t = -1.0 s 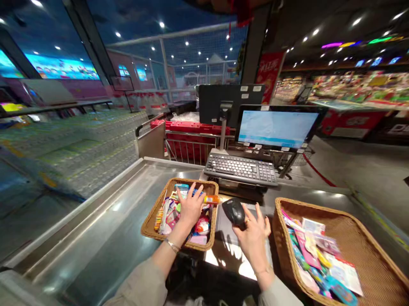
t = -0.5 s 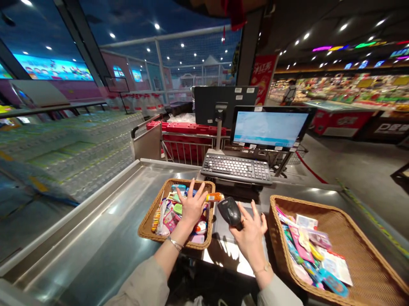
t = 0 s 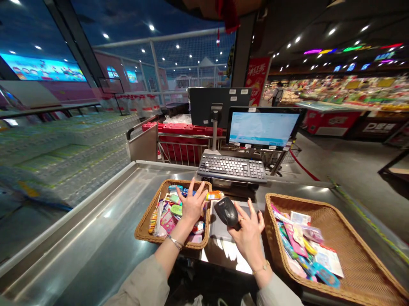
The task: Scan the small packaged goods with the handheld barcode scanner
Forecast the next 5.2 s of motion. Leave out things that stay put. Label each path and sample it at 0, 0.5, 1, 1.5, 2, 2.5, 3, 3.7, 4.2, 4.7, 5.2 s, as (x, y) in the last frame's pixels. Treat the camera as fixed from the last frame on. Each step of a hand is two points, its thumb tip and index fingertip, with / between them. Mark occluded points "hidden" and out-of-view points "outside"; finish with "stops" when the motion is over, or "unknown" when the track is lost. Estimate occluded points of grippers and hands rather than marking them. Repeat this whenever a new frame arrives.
black handheld barcode scanner: (227, 212) (234, 212) (241, 211) (240, 210) (240, 211) (249, 211) (267, 215) (298, 225) (323, 237) (352, 256) (371, 269)
orange tube-shaped package: (214, 196) (220, 194) (225, 192) (226, 192) (226, 191) (229, 191) (242, 191) (259, 195) (272, 199) (283, 205) (291, 205)
left hand: (206, 199)/(209, 191) (213, 196)/(216, 189) (218, 193)/(222, 187) (219, 191)/(223, 185) (219, 191)/(224, 185) (222, 192)/(227, 185) (237, 193)/(240, 186) (257, 197)/(260, 189) (271, 201)/(275, 193) (286, 207)/(291, 200) (298, 212)/(305, 205)
right hand: (233, 225)/(229, 218) (241, 226)/(236, 218) (249, 226)/(244, 218) (248, 224)/(242, 214) (248, 225)/(242, 215) (255, 225)/(252, 213) (270, 227)/(271, 216) (297, 235)/(302, 229) (321, 248)/(330, 241) (349, 265)/(358, 262) (368, 279)/(374, 277)

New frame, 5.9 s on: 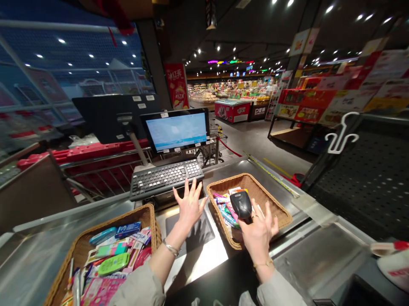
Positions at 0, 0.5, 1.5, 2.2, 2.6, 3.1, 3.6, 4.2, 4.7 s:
black handheld barcode scanner: (241, 205) (212, 207) (173, 225) (167, 227) (163, 222) (159, 219) (161, 219) (164, 222) (164, 225)
green, pink and teal rectangular pack: (111, 250) (111, 250) (111, 250) (111, 250) (111, 250) (111, 250) (111, 253) (123, 236) (135, 228)
left hand: (206, 197)/(203, 183) (179, 206)/(174, 193) (129, 251)/(123, 238) (99, 264)/(103, 248) (96, 261)/(104, 247) (101, 258)/(107, 246) (98, 258)/(105, 248) (112, 246)/(116, 235) (131, 236)/(129, 226)
right hand: (241, 214)/(245, 207) (212, 216)/(216, 207) (177, 235)/(177, 228) (173, 237)/(173, 233) (167, 232)/(167, 227) (162, 229)/(163, 226) (164, 228)/(165, 223) (169, 230)/(167, 224) (171, 234)/(168, 227)

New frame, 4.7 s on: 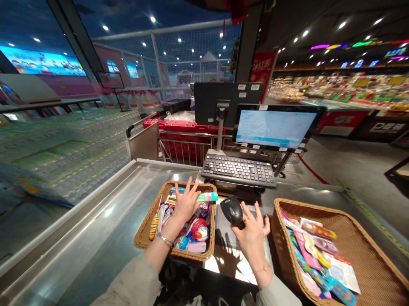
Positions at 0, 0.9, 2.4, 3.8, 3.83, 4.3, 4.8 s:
black handheld barcode scanner: (232, 210) (231, 213) (230, 216) (272, 220) (274, 221) (303, 232) (330, 246)
green, pink and teal rectangular pack: (206, 197) (213, 197) (213, 196) (243, 194) (244, 194) (266, 198) (286, 206)
left hand: (202, 201)/(202, 193) (207, 200)/(209, 194) (207, 200)/(208, 193) (236, 197)/(238, 191) (237, 198)/(240, 191) (261, 199)/(264, 194) (283, 207)/(285, 200)
right hand: (237, 222)/(235, 214) (239, 227)/(233, 217) (237, 230)/(232, 221) (277, 235)/(277, 221) (279, 235)/(279, 222) (306, 245)/(309, 235) (337, 264)/(342, 253)

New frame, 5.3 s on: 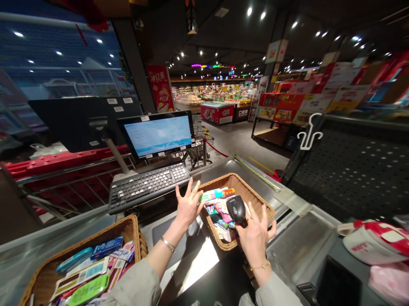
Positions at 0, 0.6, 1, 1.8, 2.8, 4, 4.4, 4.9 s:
black handheld barcode scanner: (236, 209) (248, 212) (231, 210) (189, 217) (152, 237) (145, 240) stops
green, pink and teal rectangular pack: (212, 195) (223, 202) stops
lime green flat case: (89, 291) (89, 291) (89, 291) (89, 291) hidden (93, 292) (93, 289) (102, 269)
left hand: (204, 200)/(204, 193) (216, 200)/(217, 186) (202, 201)/(201, 187) (159, 222)/(156, 206) (91, 285)/(90, 265) outside/(92, 288) (90, 297)/(92, 291) (92, 283)/(97, 275)
right hand: (241, 220)/(243, 208) (252, 224)/(254, 214) (235, 221)/(238, 208) (195, 225)/(193, 213) (160, 246)/(158, 236) (154, 248)/(151, 241) (154, 246)/(151, 237) (155, 249)/(153, 242)

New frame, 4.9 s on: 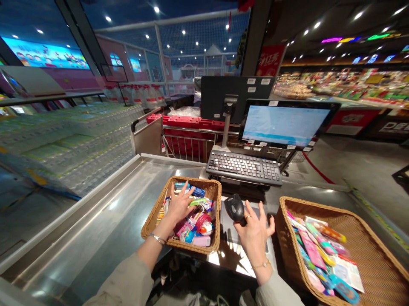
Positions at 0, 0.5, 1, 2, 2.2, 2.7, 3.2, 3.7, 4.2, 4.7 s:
black handheld barcode scanner: (235, 207) (237, 209) (238, 210) (236, 212) (236, 213) (240, 213) (258, 214) (281, 222) (308, 236) (338, 250)
lime green flat case: (199, 201) (207, 197) (213, 197) (218, 194) (218, 194) (220, 192) (232, 192) (249, 194) (268, 199) (286, 207)
left hand: (194, 205)/(196, 202) (205, 201)/(206, 197) (211, 200)/(212, 197) (216, 199)/(217, 195) (217, 198)/(218, 195) (220, 197)/(220, 193) (231, 196)/(232, 192) (249, 199)/(251, 194) (270, 204)/(273, 198) (293, 211)/(296, 205)
right hand: (240, 220)/(238, 212) (244, 222)/(241, 213) (244, 222)/(242, 214) (244, 225)/(239, 214) (245, 225)/(240, 215) (249, 226)/(243, 215) (266, 229)/(265, 214) (288, 238)/(289, 222) (313, 250)/(317, 239) (343, 268)/(349, 256)

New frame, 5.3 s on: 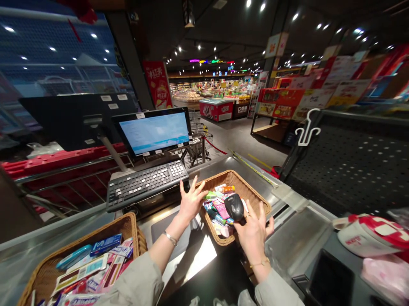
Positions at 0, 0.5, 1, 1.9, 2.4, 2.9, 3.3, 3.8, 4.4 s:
black handheld barcode scanner: (235, 207) (237, 207) (214, 208) (172, 223) (152, 235) (146, 239) (145, 239) (146, 237) (148, 236)
lime green flat case: (210, 195) (215, 205) stops
left hand: (205, 198)/(209, 193) (207, 196)/(211, 185) (186, 201)/(187, 190) (135, 237)/(134, 223) (110, 270)/(101, 257) (108, 281)/(100, 272) (111, 278)/(104, 273) (108, 281)/(108, 274) (110, 282)/(108, 277)
right hand: (239, 217)/(241, 205) (240, 217)/(242, 206) (218, 216)/(219, 208) (179, 234)/(177, 225) (160, 244)/(158, 236) (155, 246)/(152, 241) (153, 245)/(152, 241) (153, 244)/(153, 240) (155, 243)/(154, 238)

